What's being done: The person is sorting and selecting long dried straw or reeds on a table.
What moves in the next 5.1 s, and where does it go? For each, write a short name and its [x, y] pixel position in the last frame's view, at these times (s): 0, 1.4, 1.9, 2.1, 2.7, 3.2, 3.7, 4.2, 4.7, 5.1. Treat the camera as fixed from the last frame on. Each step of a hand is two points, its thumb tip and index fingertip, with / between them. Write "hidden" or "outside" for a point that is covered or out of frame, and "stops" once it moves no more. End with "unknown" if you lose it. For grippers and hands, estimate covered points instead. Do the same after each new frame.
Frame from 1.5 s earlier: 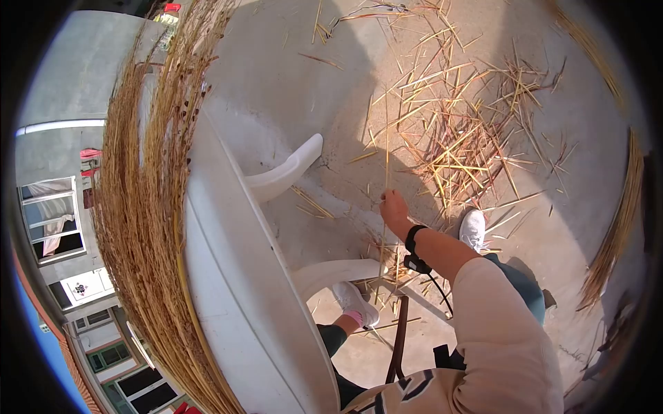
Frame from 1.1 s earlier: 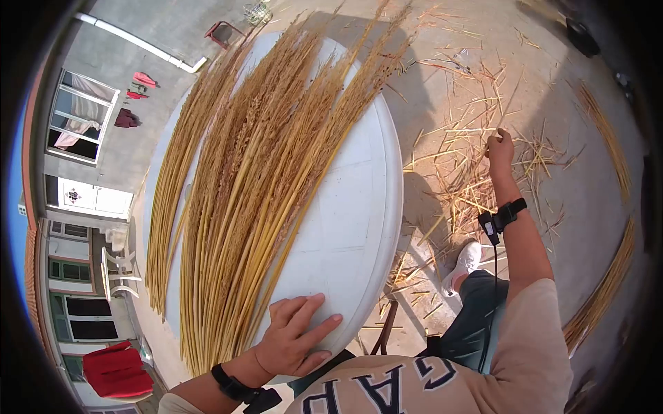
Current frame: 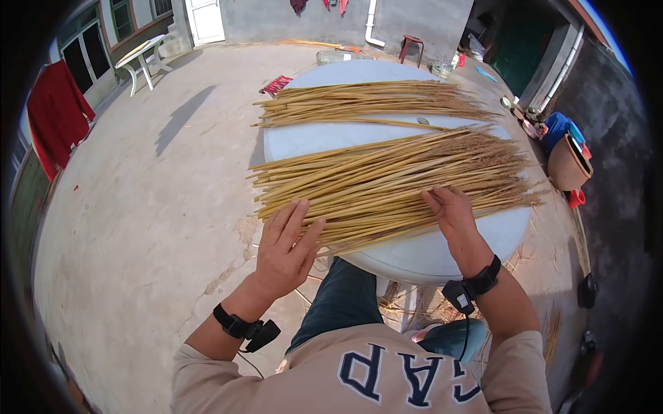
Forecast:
long dried reed stalk: hidden [403, 123] [403, 112] [389, 103] [416, 85] [510, 216] [489, 220] [446, 200] [402, 129] [502, 208]
left hand: [316, 247]/[321, 221] [349, 130]/[357, 119] [346, 112]/[348, 110] [344, 100]/[344, 99] [370, 87]/[375, 83] [449, 210]/[449, 209] [388, 225]/[400, 214] [304, 225]/[306, 217] [287, 208]/[293, 205] [389, 240]/[390, 237]
right hand: [439, 186]/[437, 187] [459, 221]/[464, 210] [458, 223]/[464, 209] [458, 222]/[465, 208] [458, 223]/[465, 209] [493, 215]/[485, 205] [512, 215]/[505, 216] [479, 187]/[468, 193] [461, 190]/[452, 192] [461, 205]/[456, 200]

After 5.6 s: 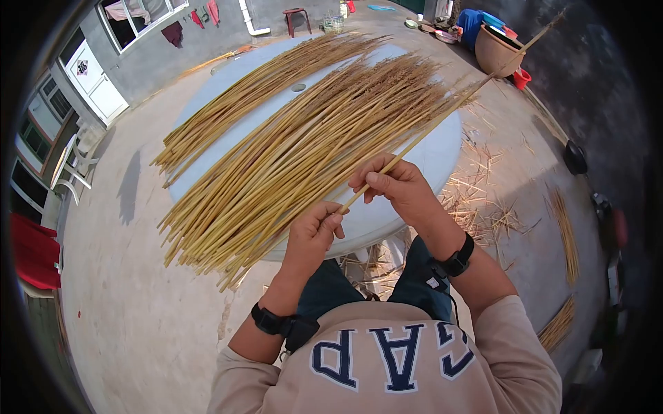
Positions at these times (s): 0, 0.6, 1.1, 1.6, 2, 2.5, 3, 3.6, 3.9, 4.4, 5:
long dried reed stalk: [440, 120] [487, 175] [494, 156] [497, 180] [511, 132] [420, 124] [311, 171] [281, 159] hidden hidden hidden
large pile of dried reeds: [298, 155] [298, 155] [298, 155] [298, 155] [298, 155] [298, 155] [298, 155] [298, 155] [293, 161] [300, 141] [300, 139]
left hand: [337, 215]/[342, 212] [338, 217]/[328, 222] [348, 218]/[341, 218] [345, 206]/[338, 214] [368, 243]/[362, 228] [329, 234]/[328, 235] [192, 242]/[189, 245] [192, 244]/[182, 240] [275, 258]/[265, 219] [254, 216]/[248, 182] [255, 213]/[244, 173]
right hand: [373, 178]/[363, 172] [368, 206]/[360, 201] [387, 203]/[381, 197] [378, 203]/[372, 197] [418, 158]/[408, 160] [367, 178]/[354, 190] [384, 163]/[378, 170] [383, 167]/[379, 171] [382, 169]/[379, 172] stops

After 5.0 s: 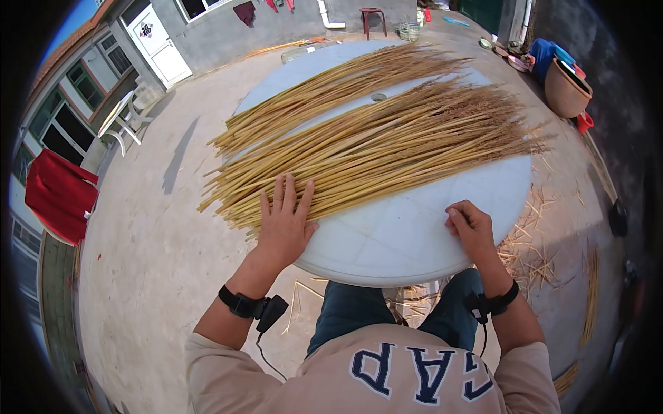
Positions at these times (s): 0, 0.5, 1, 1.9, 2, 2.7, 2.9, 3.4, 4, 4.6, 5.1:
small bunch of dried reeds: hidden hidden hidden [325, 80] [322, 75] [334, 51] [335, 66] outside [465, 76] [423, 83] [402, 109]
large pile of dried reeds: [371, 152] [389, 148] stops
left hand: [313, 224]/[310, 182] [259, 127]/[262, 113] [295, 127]/[290, 118] [273, 110]/[275, 107] [267, 105]/[270, 102] [272, 96]/[268, 96] [274, 96]/[269, 97] [280, 61]/[288, 61] [474, 131]/[474, 120] [440, 152]/[438, 120] [421, 148]/[417, 119]
right hand: [451, 212]/[448, 214] [451, 211]/[448, 213] [453, 211]/[450, 214] [454, 211]/[451, 212] [454, 211]/[451, 213] [453, 211]/[451, 213] [453, 210]/[451, 213] [453, 211]/[451, 212] [446, 210]/[448, 189] [418, 201]/[407, 196] [415, 207]/[407, 208]

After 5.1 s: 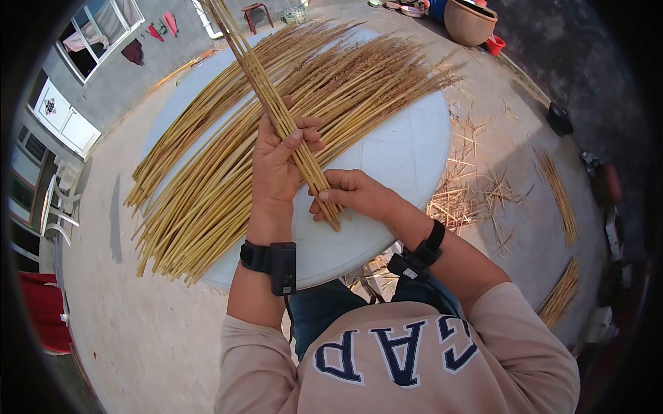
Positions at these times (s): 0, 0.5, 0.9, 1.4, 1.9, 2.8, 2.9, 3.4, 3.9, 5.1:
small bunch of dried reeds: [269, 98] [207, 127] [222, 132] [226, 130] [232, 148] [259, 136] [259, 138] [243, 158] [236, 152] [236, 157]
left hand: [301, 130]/[290, 101] [229, 128]/[226, 119] [229, 130]/[231, 126] [226, 130]/[232, 124] [211, 135]/[229, 135] [249, 122]/[266, 131] [249, 123]/[267, 131] [212, 135]/[233, 139] [209, 135]/[230, 135] [214, 137]/[231, 136]
right hand: [321, 192]/[315, 196] [329, 181]/[322, 190] [337, 182]/[331, 185] [329, 207]/[325, 202] [340, 212]/[336, 197] [339, 263]/[340, 254] [339, 265]/[340, 255] [389, 187]/[385, 186] [372, 196]/[372, 194] [388, 260]/[376, 275]

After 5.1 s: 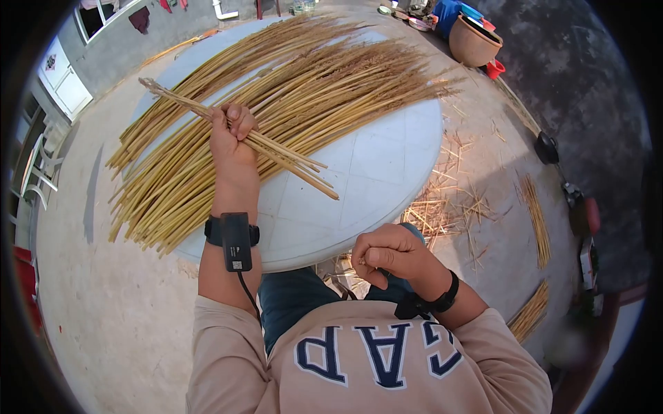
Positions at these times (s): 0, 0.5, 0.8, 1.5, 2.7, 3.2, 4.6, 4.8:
small bunch of dried reeds: [233, 126] [241, 98] [237, 82] [234, 81] hidden hidden hidden hidden
left hand: [215, 102]/[232, 104] [250, 94]/[267, 90] [274, 100]/[281, 82] [270, 99]/[279, 83] [208, 159]/[200, 134] [148, 139]/[146, 124] [142, 131]/[142, 127] [164, 147]/[166, 138]
right hand: [381, 240]/[365, 256] [347, 180]/[340, 169] [321, 182]/[312, 189] [321, 186]/[313, 192] [324, 192]/[315, 186] stops

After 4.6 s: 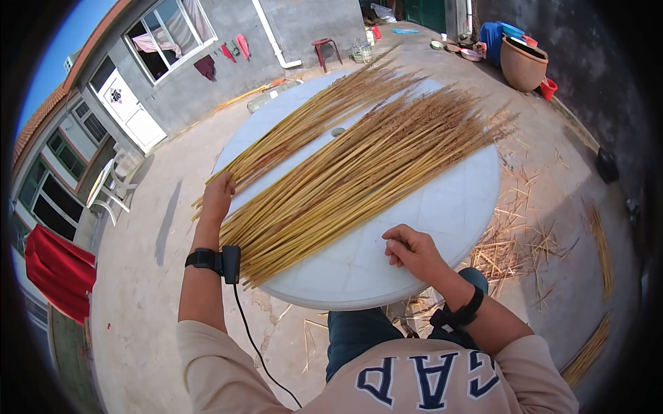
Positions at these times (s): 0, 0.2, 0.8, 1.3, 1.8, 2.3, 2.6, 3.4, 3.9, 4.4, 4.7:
long dried reed stalk: hidden hidden hidden hidden [285, 146] [247, 57] [297, 94] [306, 113] [293, 114] [299, 129] [298, 131]
left hand: [231, 184]/[231, 180] [254, 201]/[255, 193] [256, 186]/[253, 174] [254, 189]/[252, 184] [244, 188]/[241, 183] [225, 141]/[226, 142] [307, 110]/[310, 110] [343, 162]/[352, 155] [340, 160]/[347, 154] [339, 163]/[350, 156] [341, 167]/[350, 160]
right hand: [391, 244]/[386, 240] [390, 247]/[385, 242] [391, 246]/[385, 242] [391, 244]/[386, 241] [392, 244]/[387, 241] [391, 244]/[387, 241] [402, 230]/[390, 225] [399, 225]/[399, 221] [399, 219]/[401, 218] [405, 218]/[407, 213] [405, 217]/[409, 212]

